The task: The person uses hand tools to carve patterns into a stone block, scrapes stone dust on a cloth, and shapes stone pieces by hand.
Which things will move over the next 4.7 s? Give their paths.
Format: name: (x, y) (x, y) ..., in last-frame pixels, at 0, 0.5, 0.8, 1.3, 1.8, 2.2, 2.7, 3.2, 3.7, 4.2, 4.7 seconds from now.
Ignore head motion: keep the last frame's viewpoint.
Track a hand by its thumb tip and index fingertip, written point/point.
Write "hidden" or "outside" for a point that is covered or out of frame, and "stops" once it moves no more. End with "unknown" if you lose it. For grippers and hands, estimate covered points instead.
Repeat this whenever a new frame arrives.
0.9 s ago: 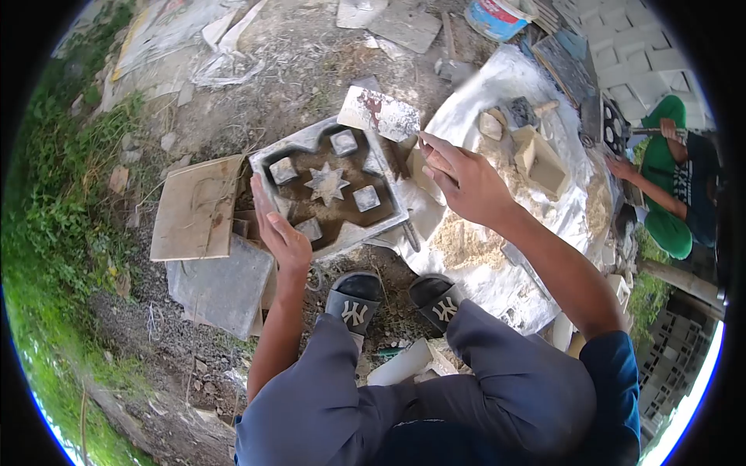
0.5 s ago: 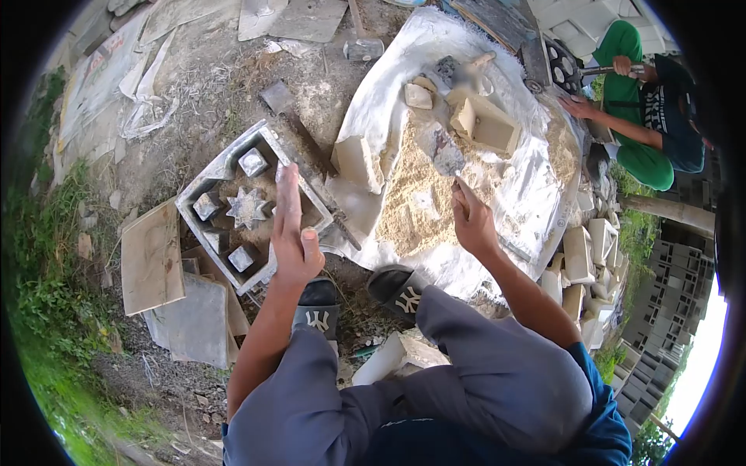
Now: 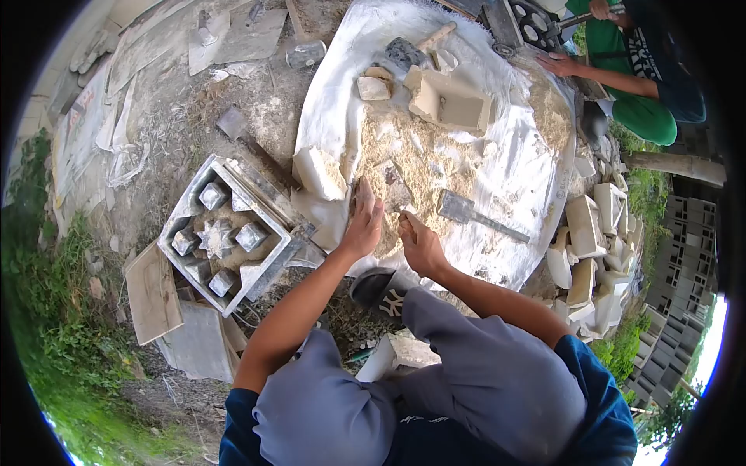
trowel with wooden handle: (396, 196) (404, 186) (292, 186) (190, 232) (198, 237) (341, 125) (410, 157) stops
flat-headed metal tamping tool: (469, 214) (469, 214) (469, 214) (469, 214) (469, 214) (469, 214) (469, 214) (469, 214) (472, 213) (470, 205) (338, 197)
left hand: (379, 201)/(363, 179) (334, 239)/(340, 185) (187, 306)/(182, 241) (167, 290)/(169, 265) (175, 284)/(177, 262) (171, 299)/(159, 251) (267, 262)/(243, 224) (319, 255)/(290, 217) (371, 268)/(357, 225) (340, 251)/(333, 219) (283, 233)/(270, 190)
right hand: (405, 228)/(405, 210) (419, 222)/(413, 209) (321, 233)/(314, 209) (216, 260)/(192, 240) (234, 262)/(200, 250) (347, 188)/(343, 157) (418, 183)/(417, 164) (471, 191)/(469, 182) (487, 227)/(486, 207) (479, 222)/(484, 225) (370, 193)/(359, 190)

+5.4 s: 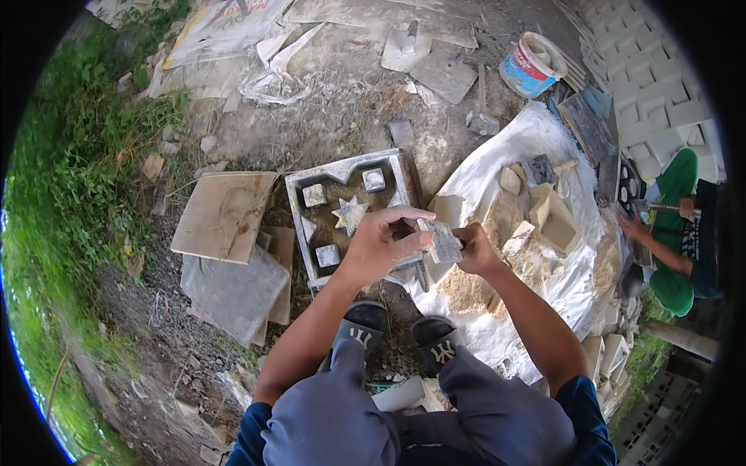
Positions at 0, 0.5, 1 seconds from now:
flat-headed metal tamping tool: (444, 242) (458, 252) (470, 254)
right hand: (442, 249)/(443, 242) (445, 256)/(443, 256) (438, 251)/(448, 263)

